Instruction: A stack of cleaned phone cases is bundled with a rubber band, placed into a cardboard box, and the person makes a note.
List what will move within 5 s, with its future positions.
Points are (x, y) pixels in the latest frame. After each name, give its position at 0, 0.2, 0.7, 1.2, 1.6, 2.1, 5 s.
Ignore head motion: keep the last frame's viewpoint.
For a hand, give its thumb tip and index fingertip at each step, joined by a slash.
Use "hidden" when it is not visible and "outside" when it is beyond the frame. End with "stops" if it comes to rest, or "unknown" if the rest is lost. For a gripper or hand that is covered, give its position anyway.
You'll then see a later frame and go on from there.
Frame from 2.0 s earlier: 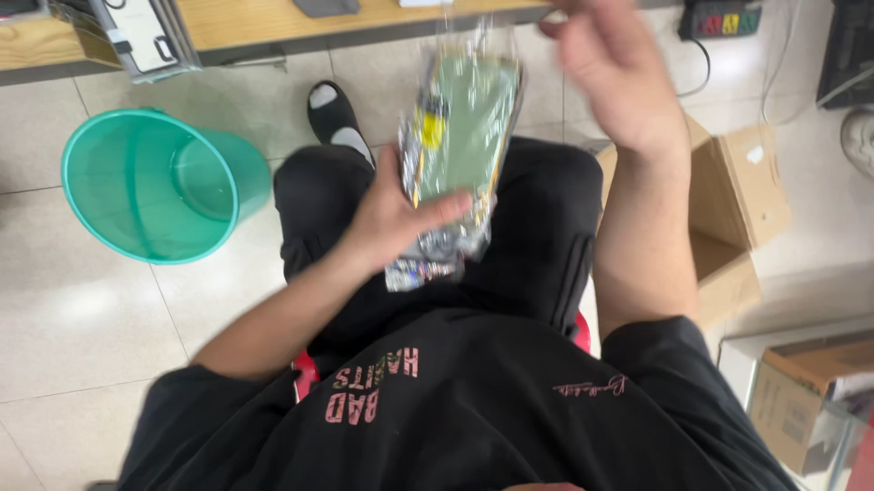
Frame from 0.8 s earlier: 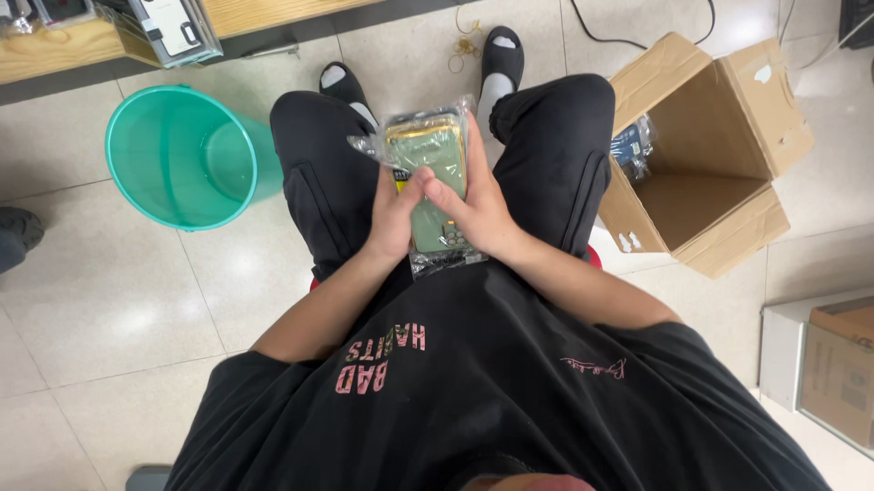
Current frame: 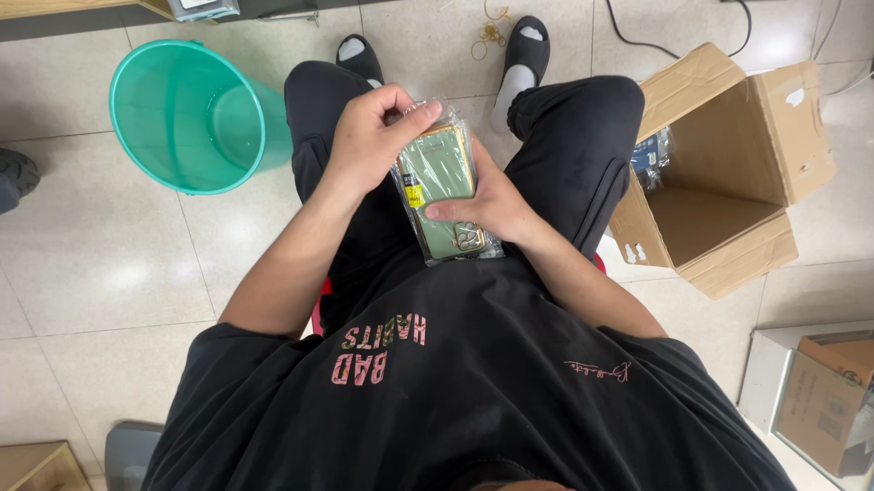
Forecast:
stack of green phone cases in plastic sleeves: (442, 188) (438, 190) (441, 201) (431, 211) (425, 165) outside hidden
left hand: (441, 112)/(414, 140) (412, 84)/(383, 116) (482, 186)/(444, 135) (473, 202)/(441, 163) (449, 127)/(420, 112) (492, 2)/(464, 13) (487, 100)/(476, 82)
right hand: (430, 218)/(438, 140) (430, 222)/(437, 141) (422, 230)/(439, 148) (421, 253)/(448, 152) (444, 210)/(464, 137) outside outside

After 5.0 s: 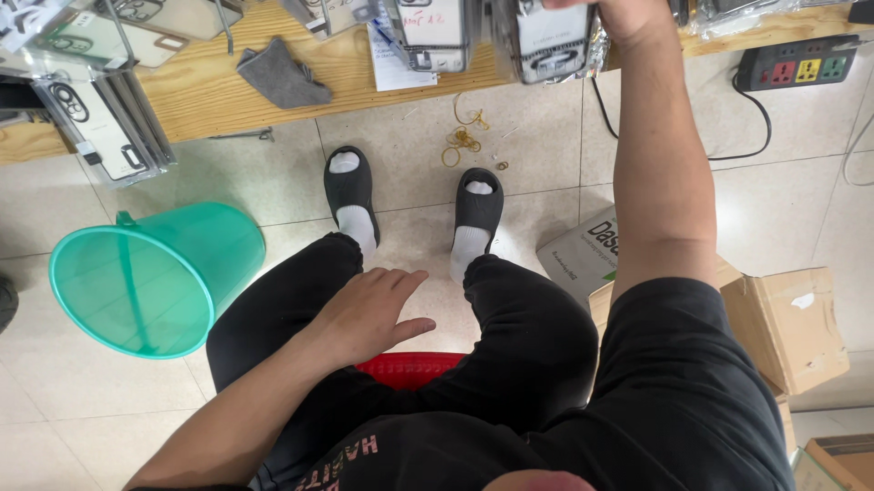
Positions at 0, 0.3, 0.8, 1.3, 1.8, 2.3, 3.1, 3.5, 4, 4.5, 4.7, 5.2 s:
stack of black-rimmed clear phone cases in holographic bags: (550, 34) (541, 64) (505, 88) (408, 219) (367, 393) (389, 464) (386, 474) outside (366, 488) outside outside (241, 406)
left hand: (434, 331)/(427, 283) (438, 334)/(431, 284) (437, 288)/(419, 234) (397, 261)/(356, 187) (352, 392)/(370, 335) (361, 486)/(388, 430) outside/(398, 447) (355, 462)/(384, 422) (369, 470)/(353, 402) outside/(318, 451) outside/(299, 461) (263, 419)/(202, 349)
right hand: (556, 22)/outside (557, 53)/(561, 22) (530, 92)/(520, 61) (409, 213)/(401, 179) (394, 445)/(424, 342) outside outside outside outside/(409, 481) outside outside/(375, 483) (289, 485)/(316, 364)

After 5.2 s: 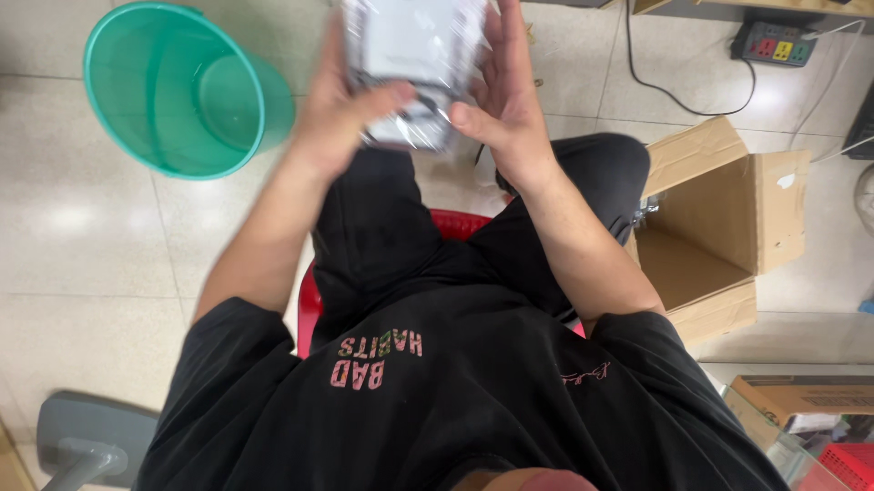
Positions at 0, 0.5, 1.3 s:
stack of black-rimmed clear phone cases in holographic bags: (412, 55) outside outside
left hand: (412, 94)/(373, 10) outside outside
right hand: (454, 119)/outside (446, 95)/(454, 49) (443, 119)/(445, 81)

